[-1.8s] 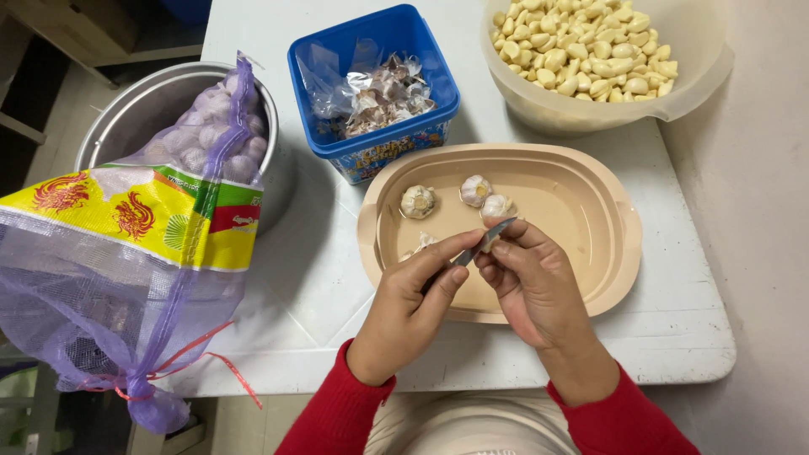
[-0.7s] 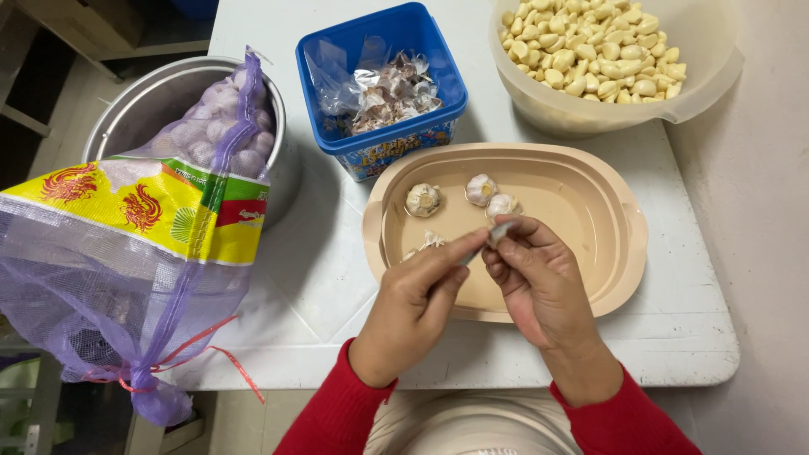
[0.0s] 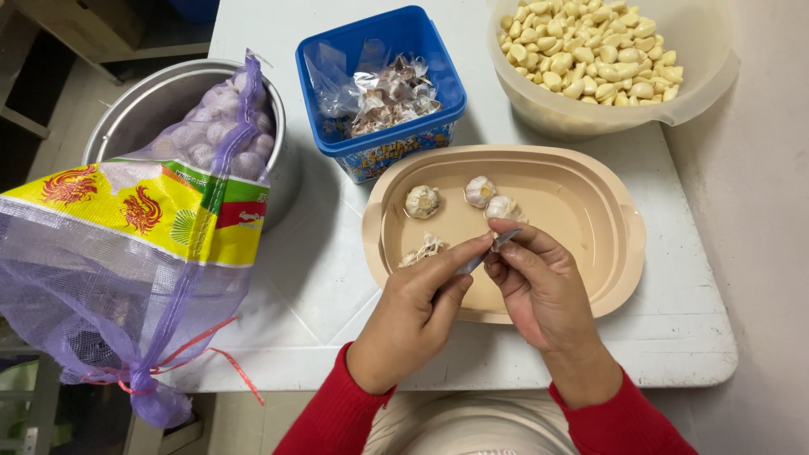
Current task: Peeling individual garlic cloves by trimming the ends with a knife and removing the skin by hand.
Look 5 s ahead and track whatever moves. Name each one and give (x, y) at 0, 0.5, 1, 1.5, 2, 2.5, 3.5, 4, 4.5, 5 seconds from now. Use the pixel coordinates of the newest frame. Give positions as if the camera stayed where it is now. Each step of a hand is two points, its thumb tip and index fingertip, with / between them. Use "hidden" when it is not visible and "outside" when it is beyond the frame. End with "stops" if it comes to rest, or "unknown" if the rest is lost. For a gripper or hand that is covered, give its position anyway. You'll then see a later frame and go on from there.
small paring knife: (468, 267) (405, 156) (356, 72) (358, 79) (444, 239) (431, 246) (430, 257) (427, 255) (423, 244) (443, 240)
partial garlic bulb with stem: (431, 246) (431, 246) (431, 246) (431, 246) (467, 245) (461, 260) (466, 261) (465, 257) (467, 264) (497, 245)
white papery garlic skin: hidden hidden hidden hidden hidden hidden (474, 235) (468, 239) (452, 239) (463, 245)
left hand: (468, 279)/(490, 239) (400, 175)/(409, 125) (356, 105)/(351, 115) (368, 113)/(359, 105) (461, 266)/(452, 250) (470, 270)/(463, 243) (464, 258)/(470, 247) (464, 260)/(462, 247) (442, 249)/(450, 246) (443, 252)/(447, 252)
right hand: (505, 246)/(497, 223) (505, 244)/(499, 211) (603, 61)/(602, 34) (445, 250)/(421, 251) (473, 260)/(463, 243) (475, 247)/(475, 221) (483, 256)/(478, 243) (474, 268)/(476, 245) (481, 273)/(483, 235) (504, 254)/(503, 224)

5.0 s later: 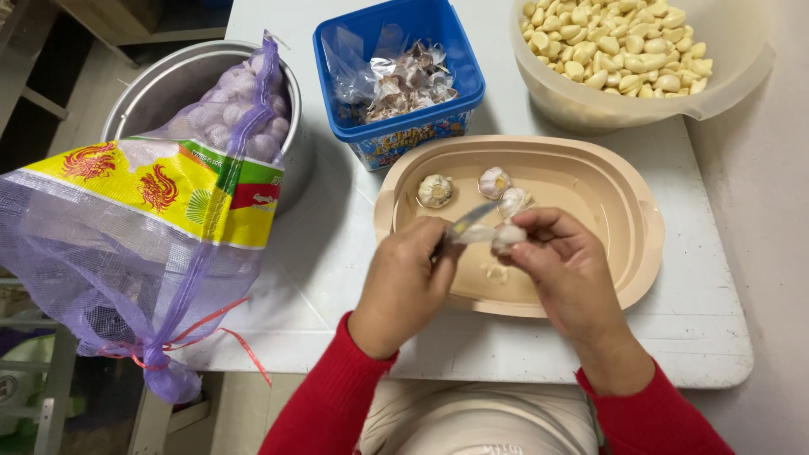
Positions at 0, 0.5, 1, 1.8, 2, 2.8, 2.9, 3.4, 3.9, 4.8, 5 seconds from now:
small paring knife: (453, 230) (377, 69) (401, 127) (445, 234) (458, 229) (460, 229) (457, 231) (481, 248) (478, 266) (486, 260) (489, 259)
partial garlic bulb with stem: (508, 238) (528, 234) (501, 251) (471, 242) (472, 242) (461, 241) (459, 243) (441, 232) stops
white papery garlic skin: (474, 235) (418, 143) (365, 56) stops
small pinkish garlic clove: hidden hidden hidden (498, 238) (500, 239) (533, 219) (532, 219) (528, 218) (513, 233) (511, 252) (510, 251)
left hand: (453, 243)/(456, 242) (371, 82)/(371, 104) (414, 145)/(406, 129) (477, 248)/(477, 232) (478, 251)/(476, 238) (464, 255)/(452, 237) (457, 255)/(446, 239) (483, 261)/(476, 214) (483, 278)/(494, 231) (488, 271)/(495, 241) (491, 271)/(500, 240)
right hand: (515, 247)/(515, 217) (523, 249)/(523, 220) (511, 260)/(502, 236) (497, 252)/(495, 223) (498, 243)/(493, 221) (534, 225)/(524, 213) (533, 230)/(525, 221) (520, 230)/(519, 205) (514, 243)/(511, 223) (506, 245)/(520, 200) (507, 248)/(525, 204)

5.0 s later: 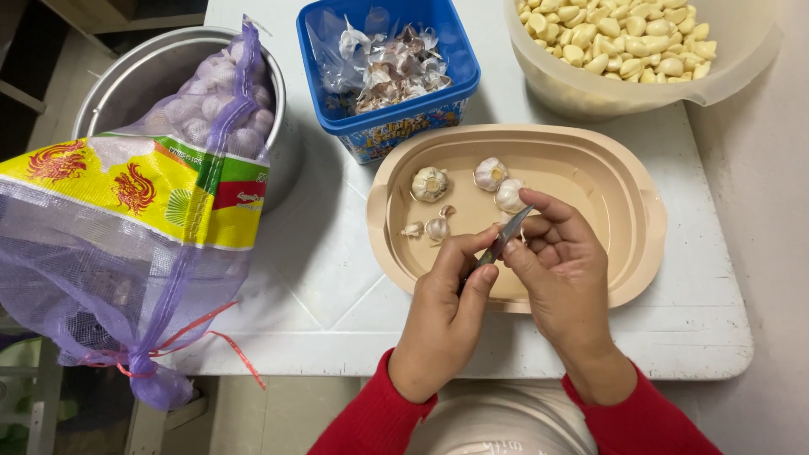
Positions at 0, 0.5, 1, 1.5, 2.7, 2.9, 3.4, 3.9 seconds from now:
small paring knife: (487, 257) (479, 257) (475, 259) (460, 241) (489, 260) stops
small pinkish garlic clove: (508, 246) (500, 239) (497, 233) (508, 232) stops
left hand: (488, 270)/(497, 237) (480, 270)/(488, 242) (471, 270)/(478, 252) (458, 253)/(467, 224) (486, 269)/(503, 235) (494, 278)/(507, 231) (493, 276)/(506, 237) (487, 272)/(500, 233)
right hand: (505, 244)/(523, 197) (500, 247)/(515, 208) (509, 244)/(509, 226) (521, 241)/(512, 219) (519, 247)/(521, 224) (517, 246)/(525, 229) (517, 246)/(526, 225) (501, 248)/(514, 219)

